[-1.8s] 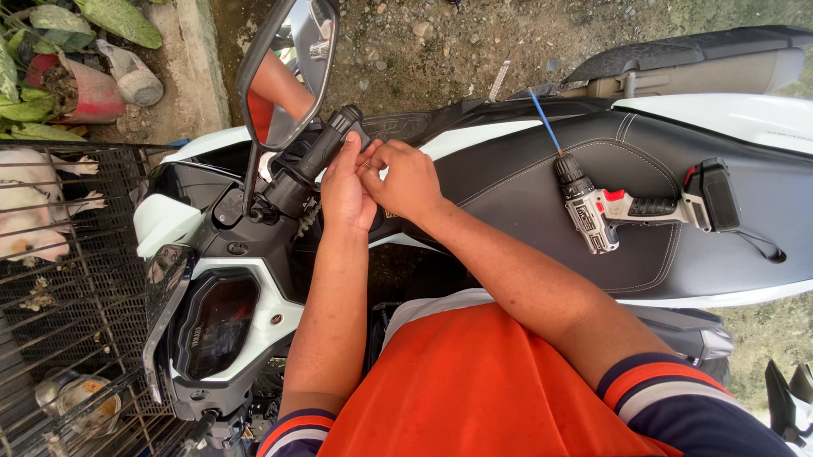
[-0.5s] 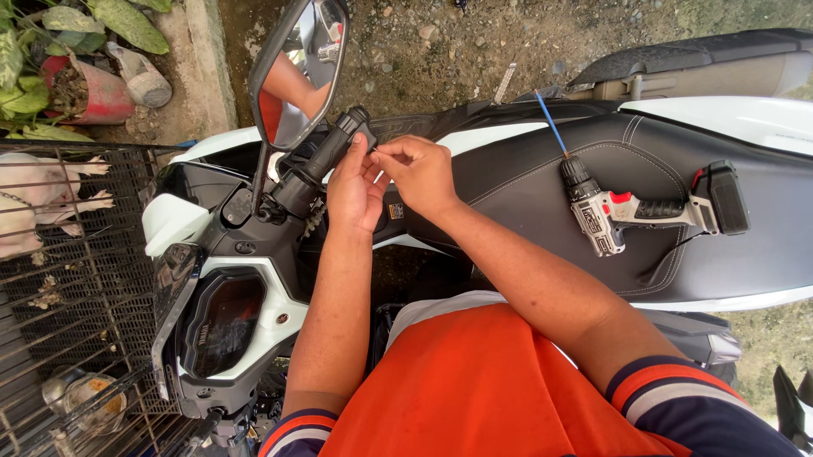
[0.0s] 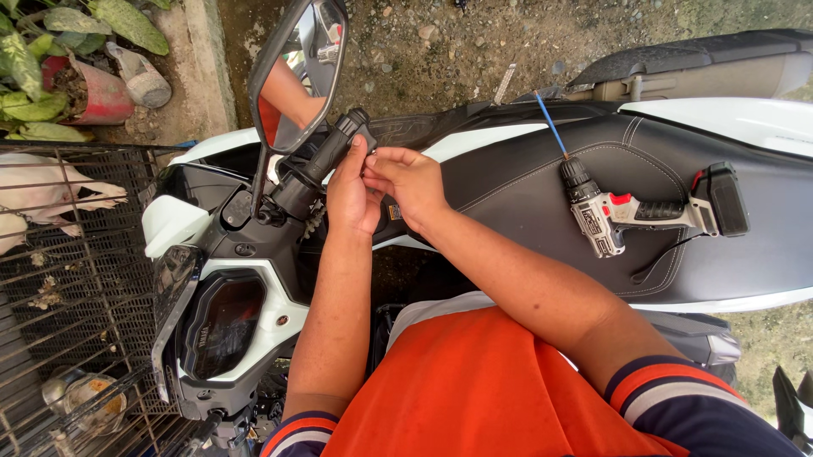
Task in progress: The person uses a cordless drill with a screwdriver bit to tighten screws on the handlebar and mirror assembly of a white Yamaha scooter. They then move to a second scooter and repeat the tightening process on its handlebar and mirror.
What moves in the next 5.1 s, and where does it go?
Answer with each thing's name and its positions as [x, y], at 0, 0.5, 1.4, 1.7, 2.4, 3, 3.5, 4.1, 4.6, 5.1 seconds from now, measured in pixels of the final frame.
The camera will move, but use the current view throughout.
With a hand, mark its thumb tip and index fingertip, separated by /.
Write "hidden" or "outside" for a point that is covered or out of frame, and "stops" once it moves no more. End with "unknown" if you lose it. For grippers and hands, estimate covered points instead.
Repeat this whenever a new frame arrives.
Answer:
cordless drill with blue bit: [633, 211] [633, 211] [638, 214] [589, 249] [517, 261] [511, 259] [494, 276] [507, 263] stops
left hand: [356, 143]/[366, 143] [358, 142]/[371, 143] [357, 141]/[364, 144] [353, 137]/[366, 140] [352, 134]/[370, 140] [353, 135]/[367, 140] [354, 134]/[366, 139] [356, 139]/[339, 114] stops
right hand: [375, 158]/[374, 155] [376, 154]/[378, 162] [635, 220]/[612, 187] [584, 250]/[571, 205] [490, 267]/[484, 258] [486, 269]/[480, 259] [485, 277]/[488, 245] [483, 273]/[481, 256] [482, 273]/[482, 263] [486, 273]/[486, 263]

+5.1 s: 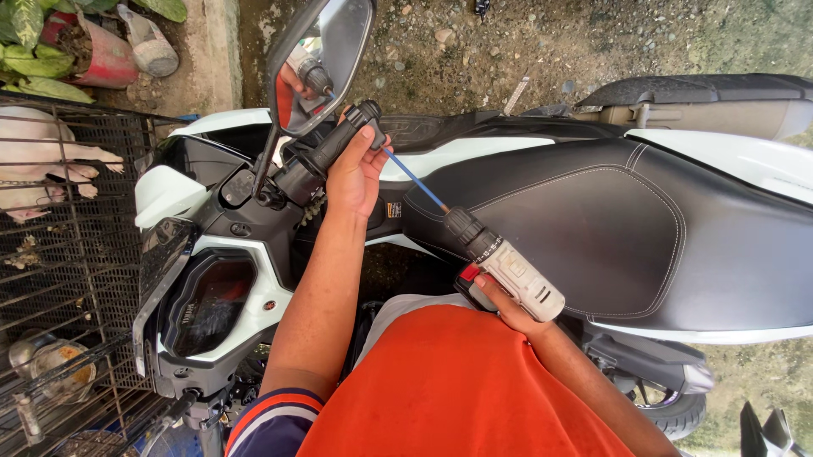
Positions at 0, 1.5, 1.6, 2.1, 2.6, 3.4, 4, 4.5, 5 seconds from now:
cordless drill with blue bit: [503, 269] [503, 267] [503, 267] [504, 269] [504, 268] [504, 267] [630, 296] [737, 276] [721, 263]
left hand: [366, 131]/[356, 108] [366, 127]/[360, 113] [366, 127]/[361, 116] [367, 127]/[366, 123] [366, 127]/[367, 124] [367, 126]/[367, 124] [368, 131]/[353, 108] [342, 146]/[361, 145] [375, 197]/[382, 188]
right hand: [479, 279]/[479, 270] [478, 273]/[481, 249] [478, 272]/[481, 249] [477, 273]/[481, 251] [478, 273]/[483, 247] [478, 272]/[486, 239] [614, 300]/[627, 253] [700, 277]/[762, 238] [690, 295]/[764, 250]

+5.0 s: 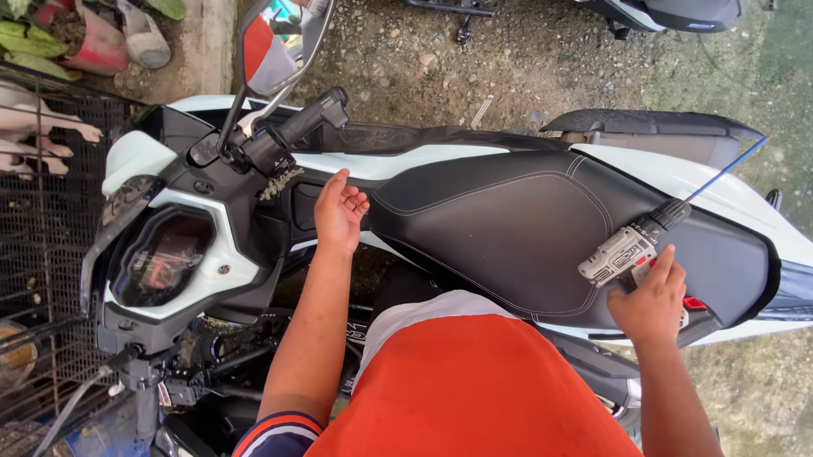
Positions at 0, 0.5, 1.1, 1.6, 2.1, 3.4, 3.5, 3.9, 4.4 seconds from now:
cordless drill with blue bit: [642, 260] [627, 243] stops
scooter handlebar with dashboard and mirrors: [187, 241] [187, 241] [194, 245] [193, 250] [188, 249] [195, 247] [192, 248] [189, 250] [186, 265]
left hand: [339, 175]/[347, 169] [314, 193]/[317, 185] [297, 225]/[300, 215] [312, 247]/[313, 237] [319, 248]/[319, 238] [207, 328]/[201, 334] [183, 361]/[161, 371] [175, 376]/[112, 360] [198, 384]/[154, 374]
right hand: [616, 289]/[676, 250] [405, 181]/[389, 119] [281, 141]/[261, 98] [294, 133]/[265, 93] [298, 133]/[269, 97] [303, 131]/[260, 90] [302, 135]/[262, 91] [300, 127]/[264, 92] [273, 112]/[234, 84]

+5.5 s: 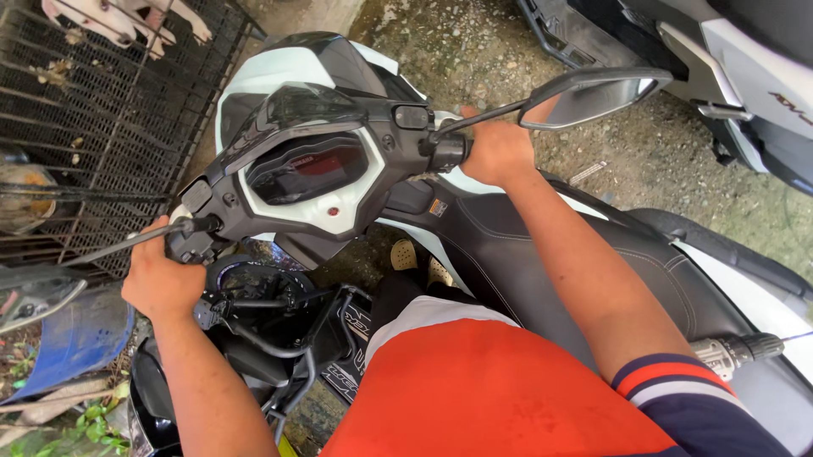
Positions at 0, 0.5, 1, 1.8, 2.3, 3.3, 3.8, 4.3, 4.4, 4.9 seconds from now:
cordless drill with blue bit: [727, 353] [727, 353] [727, 353] [727, 353] [740, 397] [562, 335] [574, 330] [564, 326] [556, 324] [551, 323]
scooter handlebar with dashboard and mirrors: [314, 179] [314, 179] [329, 170] [329, 165] [341, 176] [323, 174] stops
left hand: [187, 257]/[162, 219] [193, 261]/[162, 223] [450, 255]/[451, 230] [512, 179]/[504, 149] [520, 178]/[538, 145] [506, 187]/[513, 175] [507, 180]/[516, 170] [509, 142]/[510, 133] stops
right hand: [467, 156]/[468, 106] [469, 159]/[466, 109] [533, 183]/[540, 156] [699, 403]/[730, 394] [674, 382]/[738, 368] [524, 341]/[543, 298] [530, 330]/[545, 302] [519, 331]/[540, 294] [516, 332]/[537, 295] [511, 331]/[532, 295]

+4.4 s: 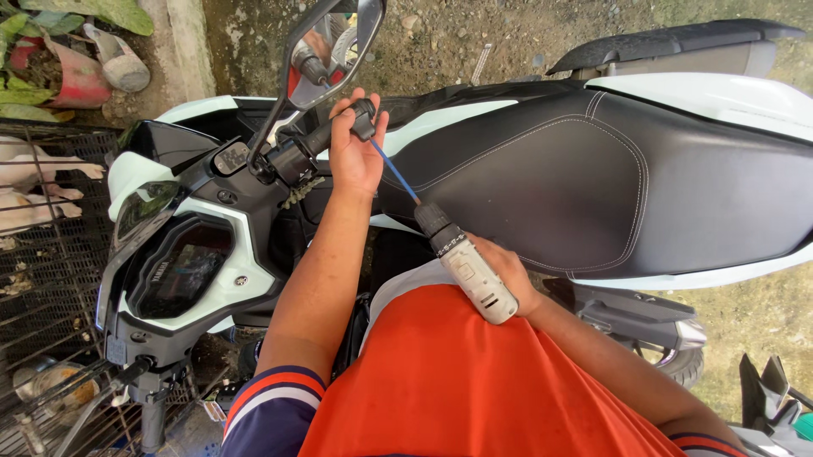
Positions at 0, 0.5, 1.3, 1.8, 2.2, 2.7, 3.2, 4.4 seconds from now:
cordless drill with blue bit: [469, 267] [469, 268] [469, 266] [468, 265] [468, 265] [472, 264] [531, 273] [697, 196]
left hand: [349, 112]/[346, 103] [347, 113]/[345, 104] [348, 114]/[345, 104] [347, 113]/[346, 102] [348, 113]/[346, 103] [367, 147]/[381, 136] [359, 157]/[378, 153] [364, 135]/[371, 141]
right hand: [466, 279]/[462, 235] [464, 279]/[462, 236] [465, 274]/[461, 234] [464, 276]/[461, 233] [464, 275]/[461, 234] [467, 274]/[464, 232] [532, 268]/[524, 243] [673, 224]/[722, 157]

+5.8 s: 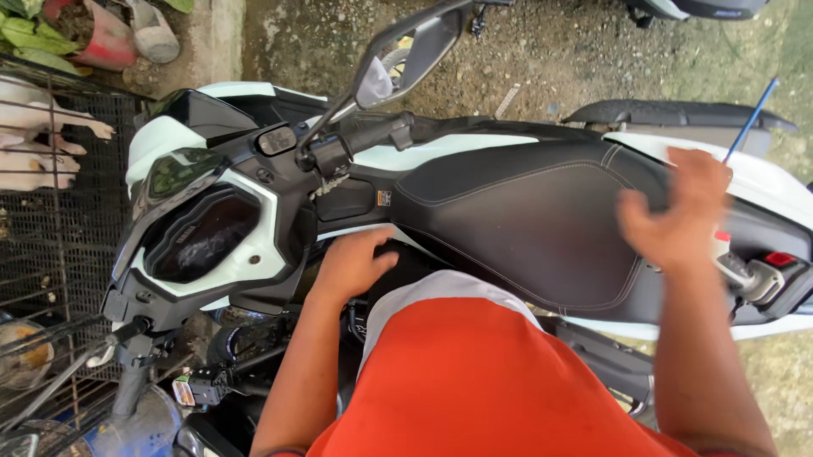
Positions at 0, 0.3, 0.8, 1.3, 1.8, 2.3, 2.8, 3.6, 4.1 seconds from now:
cordless drill with blue bit: [734, 258] [734, 258] [734, 258] [734, 258] [734, 258] [734, 258] [703, 240] [704, 240] [700, 229]
scooter handlebar with dashboard and mirrors: [218, 232] [222, 239] [235, 232] [229, 232] [224, 236] [217, 235] stops
left hand: [393, 257]/[391, 227] [324, 313]/[310, 295] [174, 369]/[147, 393] [161, 354]/[107, 329] [159, 351]/[104, 331] [196, 344]/[145, 363] [404, 145]/[409, 150] [399, 139]/[402, 143] [393, 193]/[400, 188]
right hand: [630, 191]/[667, 155] [376, 164]/[342, 107] [363, 148]/[332, 109] [359, 149]/[329, 109] [357, 143]/[327, 112] [472, 163]/[477, 112] [690, 282]/[732, 232] [686, 261]/[721, 221] [678, 237]/[731, 196]

